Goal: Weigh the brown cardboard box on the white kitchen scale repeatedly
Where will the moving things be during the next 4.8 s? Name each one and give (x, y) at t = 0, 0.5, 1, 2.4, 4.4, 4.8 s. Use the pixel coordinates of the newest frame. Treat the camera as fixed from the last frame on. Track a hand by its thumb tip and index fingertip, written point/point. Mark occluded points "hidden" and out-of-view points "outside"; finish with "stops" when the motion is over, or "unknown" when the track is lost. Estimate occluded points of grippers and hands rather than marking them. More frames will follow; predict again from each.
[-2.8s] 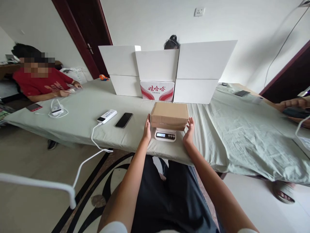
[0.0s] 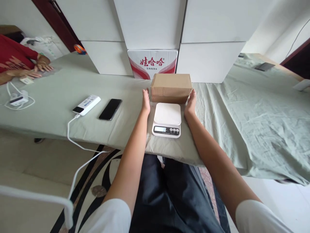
brown cardboard box: (171, 87) (171, 86) (172, 96) (171, 100) (175, 88) (182, 83)
left hand: (141, 86)/(148, 85) (143, 83)/(154, 84) (134, 109)/(145, 101) (127, 106)/(143, 99) (149, 84)/(160, 88) (130, 88)/(148, 90)
right hand: (195, 91)/(189, 88) (193, 89)/(185, 87) (197, 114)/(191, 102) (207, 111)/(198, 104) (195, 93)/(188, 92) (204, 104)/(200, 94)

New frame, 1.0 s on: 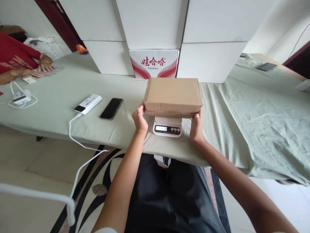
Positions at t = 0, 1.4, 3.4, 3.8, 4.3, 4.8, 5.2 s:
brown cardboard box: (173, 97) (172, 101) (176, 89) (183, 84) (177, 100) stops
left hand: (135, 109)/(147, 102) (129, 106)/(144, 100) (150, 85)/(161, 88) (132, 89)/(149, 90) (128, 95)/(146, 99) (116, 96)/(130, 91) (119, 96)/(134, 92)
right hand: (197, 115)/(191, 103) (208, 112)/(198, 105) (196, 94)/(189, 93) (205, 105)/(200, 94) (198, 113)/(195, 102) (229, 108)/(218, 96) (219, 107)/(207, 104)

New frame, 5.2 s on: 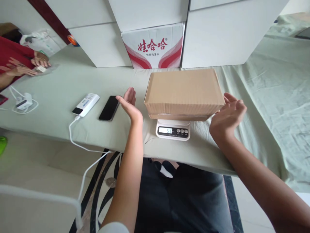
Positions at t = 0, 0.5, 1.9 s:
brown cardboard box: (184, 95) (184, 95) (179, 79)
left hand: (113, 94)/(131, 87) (121, 89)/(136, 94) (145, 84)/(157, 79)

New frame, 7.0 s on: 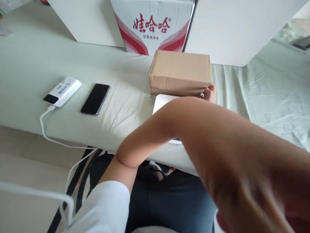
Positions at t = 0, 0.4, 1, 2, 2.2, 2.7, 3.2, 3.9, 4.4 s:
brown cardboard box: (180, 73) (180, 73) (183, 72) (181, 93) (182, 94) stops

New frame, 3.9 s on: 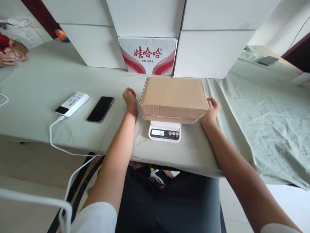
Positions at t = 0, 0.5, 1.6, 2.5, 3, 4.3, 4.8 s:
brown cardboard box: (174, 100) (174, 100) (174, 100) (176, 85) (173, 85) stops
left hand: (133, 89)/(131, 93) (132, 87)/(132, 94) (136, 78)/(137, 95) (145, 83)/(155, 79) (140, 82)/(150, 86) (139, 85)/(146, 81) (141, 82)/(151, 80)

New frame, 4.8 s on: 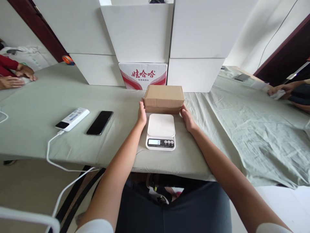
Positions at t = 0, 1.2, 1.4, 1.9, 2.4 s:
brown cardboard box: (164, 99) (164, 109) (164, 112) stops
left hand: (138, 98)/(147, 96) (125, 119)/(138, 116) (131, 117)/(140, 116) (130, 119)/(138, 115) (118, 122)/(125, 122)
right hand: (183, 109)/(179, 100) (188, 129)/(188, 120) (188, 127)/(186, 121) (190, 126)/(188, 120) (204, 122)/(198, 122)

